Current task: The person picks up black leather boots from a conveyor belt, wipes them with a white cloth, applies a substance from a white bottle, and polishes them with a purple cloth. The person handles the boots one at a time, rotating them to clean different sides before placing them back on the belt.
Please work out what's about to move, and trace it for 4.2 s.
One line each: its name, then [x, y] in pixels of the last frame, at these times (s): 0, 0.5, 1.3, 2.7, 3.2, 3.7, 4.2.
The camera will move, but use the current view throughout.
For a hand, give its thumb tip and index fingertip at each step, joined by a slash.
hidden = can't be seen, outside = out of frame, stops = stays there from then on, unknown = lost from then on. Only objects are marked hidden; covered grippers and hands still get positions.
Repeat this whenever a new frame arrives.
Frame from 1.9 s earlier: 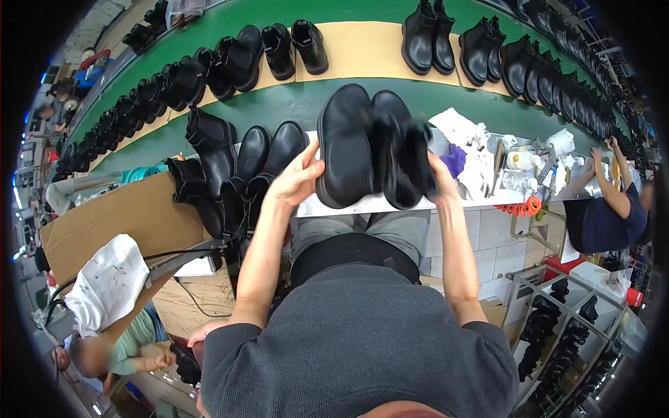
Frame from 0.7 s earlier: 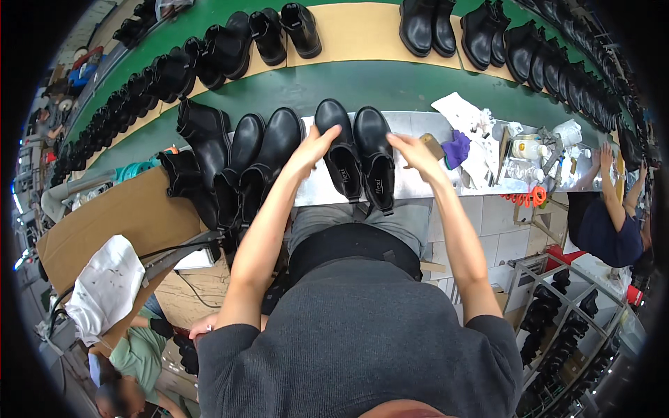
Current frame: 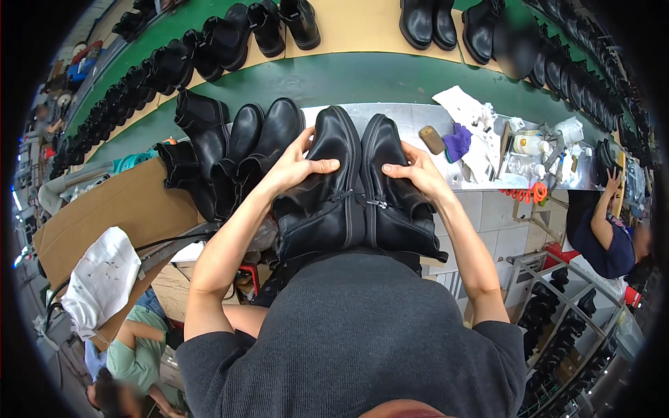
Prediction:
black leather ankle boot: [322, 190] [325, 191] [341, 143] outside [342, 11] [320, 14] [311, 24]
black leather ankle boot: [395, 193] [396, 191] [377, 135] outside outside [350, 3] [341, 20]
black leather ankle boot: [443, 23] [443, 23] [443, 23] [443, 23] [443, 23] [443, 23] [423, 10]
left hand: [342, 166]/[315, 127] [335, 132]/[340, 134] [356, 121]/[349, 128] [371, 179]/[358, 137] [369, 192]/[360, 139] [365, 195]/[350, 146] [365, 197]/[352, 148]
right hand: [383, 168]/[383, 142] [385, 145]/[374, 140] [375, 116]/[382, 128] outside [358, 15]/[364, 2] [316, 34]/[330, 21] [414, 6]/outside

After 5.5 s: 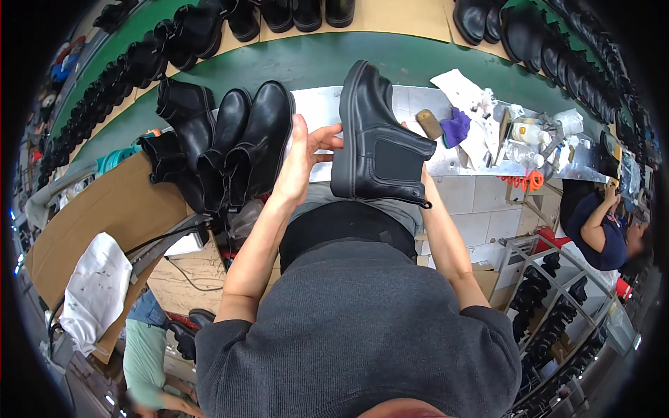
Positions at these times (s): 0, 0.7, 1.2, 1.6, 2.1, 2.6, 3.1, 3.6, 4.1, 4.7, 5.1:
black leather ankle boot: [376, 138] [319, 83] [333, 121] [310, 141] [339, 128] [341, 71] [337, 65] [333, 132] [318, 167] [319, 180] [317, 152]
black leather ankle boot: [414, 152] [338, 126] [386, 121] [405, 140] [397, 126] [388, 74] [384, 67] [369, 137] [395, 170] [399, 184] [455, 147]
left hand: [292, 116]/[343, 128] [311, 118]/[348, 119] [322, 126]/[316, 103] [309, 118]/[341, 121] [310, 120]/[308, 98] [305, 86]/[339, 84] [304, 82]/[334, 80] [352, 109]/[297, 91] [341, 134]/[321, 107] [339, 118]/[350, 120] [333, 80]/[387, 93]
right hand: [405, 126]/[382, 136] [411, 112]/[380, 104] [409, 119]/[403, 110] [412, 118]/[389, 112] [412, 106]/[418, 104] [418, 91]/[397, 88] [412, 85]/[392, 89] [358, 117]/[389, 98] [383, 136]/[385, 119] [395, 118]/[376, 126] [433, 91]/[398, 86]

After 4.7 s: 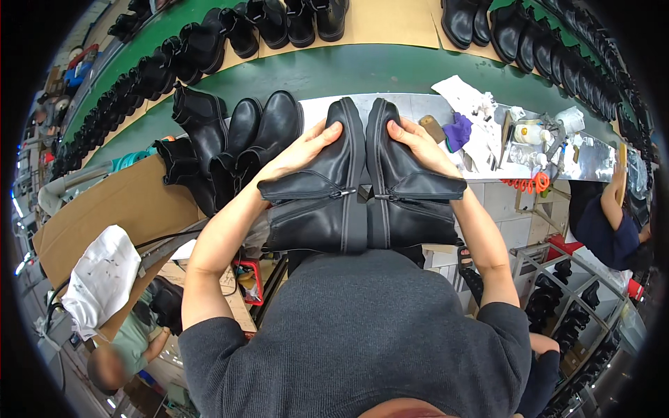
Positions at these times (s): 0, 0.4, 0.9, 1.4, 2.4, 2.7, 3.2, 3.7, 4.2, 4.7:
black leather ankle boot: [326, 186] [323, 156] [321, 139] [328, 127] [350, 10] stops
black leather ankle boot: [402, 186] [456, 145] [366, 140] [365, 126] [381, 11] stops
black leather ankle boot: [481, 22] [481, 22] [481, 22] [481, 22] [471, 12] outside [343, 151] [343, 163] [335, 155] [337, 121]
black leather ankle boot: [458, 23] [458, 23] [458, 23] [458, 23] [450, 12] [446, 12] [379, 118] [380, 134] [382, 164] [372, 148]
left hand: [339, 120]/[352, 124] [331, 83]/[381, 93] [344, 107]/[302, 91] [343, 159]/[316, 138] [369, 145]/[367, 136] [330, 168]/[331, 161] [321, 139]/[320, 138] [289, 138]/[327, 154] [315, 142]/[334, 152] [317, 135]/[352, 138]
right hand: [393, 119]/[377, 129] [425, 90]/[393, 88] [365, 101]/[386, 98] [353, 162]/[381, 140] [459, 15]/outside [465, 17]/[468, 8] [387, 165]/[385, 164] [383, 129]/[389, 123] [432, 133]/[413, 130] [429, 136]/[416, 122]

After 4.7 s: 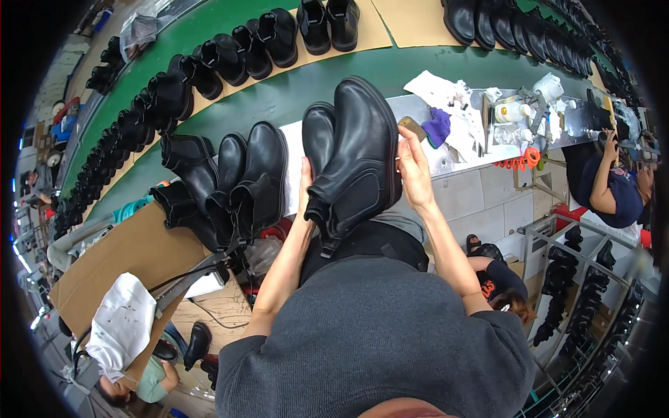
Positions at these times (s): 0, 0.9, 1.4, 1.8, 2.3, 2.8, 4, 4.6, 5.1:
black leather ankle boot: [319, 141] [311, 181] [332, 163] [314, 114] [318, 114] [300, 121] [301, 100] [304, 97] [312, 90]
black leather ankle boot: [355, 162] [389, 165] [388, 149] [359, 105] [359, 105] [361, 131] stops
pen with purple end: hidden hidden hidden hidden hidden hidden [419, 106] [389, 99] [385, 96]
left hand: [303, 157]/[338, 154] [325, 173]/[338, 162] [326, 175]/[310, 145] [293, 119]/[311, 128] [295, 119]/[316, 126] [282, 132]/[302, 131] [275, 103]/[296, 98] [277, 103]/[302, 97] [281, 106]/[311, 97]
right hand: [407, 140]/[394, 128] [399, 132]/[370, 149] [388, 127]/[405, 115] [389, 106]/[372, 113] [382, 108]/[369, 113] [478, 128]/[486, 124] [388, 108]/[387, 97] [347, 105]/[352, 100] [350, 101]/[354, 96]

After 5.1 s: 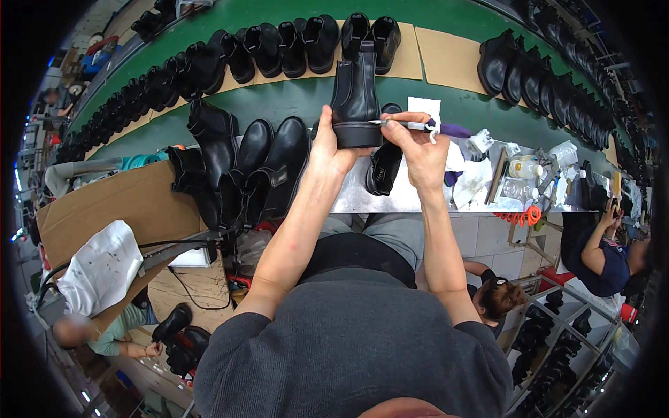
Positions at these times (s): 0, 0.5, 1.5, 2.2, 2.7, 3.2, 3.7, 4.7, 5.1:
black leather ankle boot: [355, 101] [354, 107] [334, 128] [345, 122] [344, 114] [352, 128] [303, 174] [336, 199] [340, 198]
pen with purple end: [420, 126] [421, 123] [491, 161] [491, 161] [491, 161] hidden hidden hidden hidden
white wiping cloth: [453, 157] [453, 157] [431, 145] [506, 209] [499, 206] [517, 210] [343, 214] [371, 244] [379, 240]
left hand: [321, 107]/[351, 108] [322, 107]/[348, 108] [313, 127]/[333, 131] [320, 120]/[341, 131] [322, 110]/[337, 117] [324, 111]/[328, 113] [295, 153]/[306, 164] [342, 177]/[337, 182] [342, 177]/[339, 183]
right hand: [391, 122]/[395, 118] [392, 126]/[394, 123] [429, 143]/[430, 131] [527, 201]/[530, 190] [515, 204]/[522, 194] [536, 198]/[541, 196] [332, 207]/[318, 173] [360, 222]/[355, 196] [357, 223]/[356, 198]

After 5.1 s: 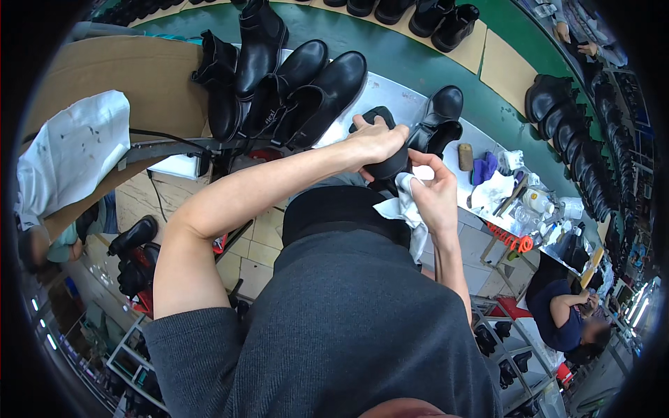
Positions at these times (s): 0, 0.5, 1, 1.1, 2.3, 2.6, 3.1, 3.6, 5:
black leather ankle boot: [384, 152] [368, 156] [362, 158] [363, 158] [384, 121] [380, 100] [382, 96] [430, 47] [389, 62]
white wiping cloth: [408, 209] [395, 213] [385, 216] [389, 210] [399, 190] [409, 168] [421, 153] [438, 115] [498, 196]
left hand: [400, 132]/[385, 137] [376, 152]/[365, 136] [360, 161]/[360, 161] [359, 162]/[358, 157] [379, 113]/[370, 96] [378, 94]/[369, 78] [373, 80]/[366, 67] [368, 44]/[407, 51] [349, 58]/[374, 63]
right hand: [402, 184]/[406, 158] [389, 183]/[384, 168] [378, 190]/[373, 173] [378, 179]/[372, 171] [397, 170]/[407, 133] [404, 146]/[403, 114] [423, 115]/[415, 106] [438, 94]/[474, 69] [487, 196]/[499, 203]

